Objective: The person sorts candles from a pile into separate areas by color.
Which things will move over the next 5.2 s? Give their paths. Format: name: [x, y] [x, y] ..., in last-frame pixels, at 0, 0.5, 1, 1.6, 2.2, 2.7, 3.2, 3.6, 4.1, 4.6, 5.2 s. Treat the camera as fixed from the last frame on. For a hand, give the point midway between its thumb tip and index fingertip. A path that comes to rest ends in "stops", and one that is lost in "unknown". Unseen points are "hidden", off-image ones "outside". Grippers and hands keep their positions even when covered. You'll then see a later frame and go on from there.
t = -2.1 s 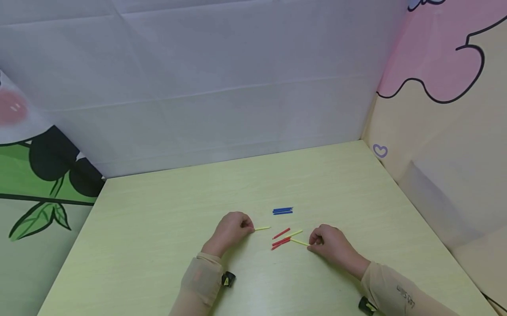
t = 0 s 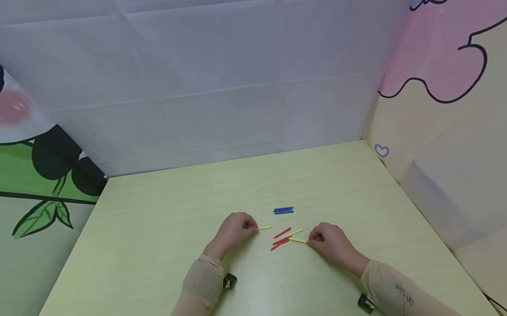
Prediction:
yellow candle: [298, 241] [297, 238] [295, 237] [291, 234] [287, 232] [283, 231] [280, 231] [278, 230] [275, 229] stops
left hand: [250, 229] [253, 232] [256, 235] [259, 239] [264, 241] [266, 241] [270, 243] [273, 244] stops
right hand: [301, 241] [301, 240] [298, 238] [294, 235] [289, 232] [285, 230] [282, 230] [279, 229] [275, 229] [272, 228] [269, 228]

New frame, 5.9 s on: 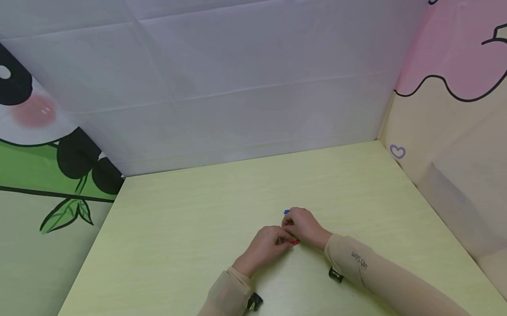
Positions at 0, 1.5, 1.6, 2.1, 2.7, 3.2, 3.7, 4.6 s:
right hand: [275, 229] [280, 228] [280, 228] [283, 229] [287, 230] [290, 232] [293, 235] [295, 240]

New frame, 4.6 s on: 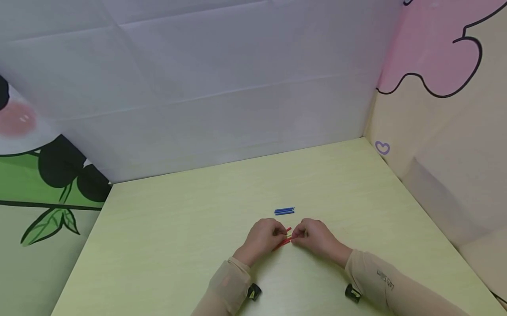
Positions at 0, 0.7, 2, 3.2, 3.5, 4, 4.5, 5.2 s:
yellow candle: [289, 235] [291, 235] [291, 232] [285, 227] [283, 229] [278, 236] [274, 238] [269, 234]
left hand: [278, 236] [278, 236] [276, 235] [268, 229] [266, 230] [261, 236] [256, 236] [252, 234]

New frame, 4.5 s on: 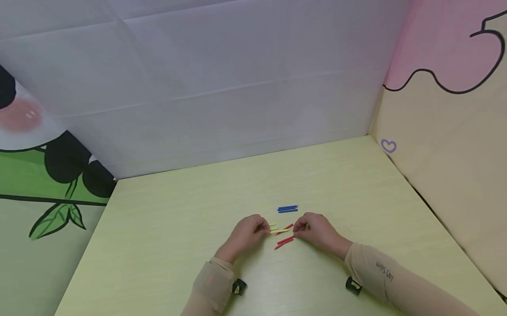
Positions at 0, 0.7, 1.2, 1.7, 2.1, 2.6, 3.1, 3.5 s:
yellow candle: [279, 232] [274, 228] [270, 229] [267, 229] stops
left hand: [262, 230] [257, 228] [253, 228] [249, 229] stops

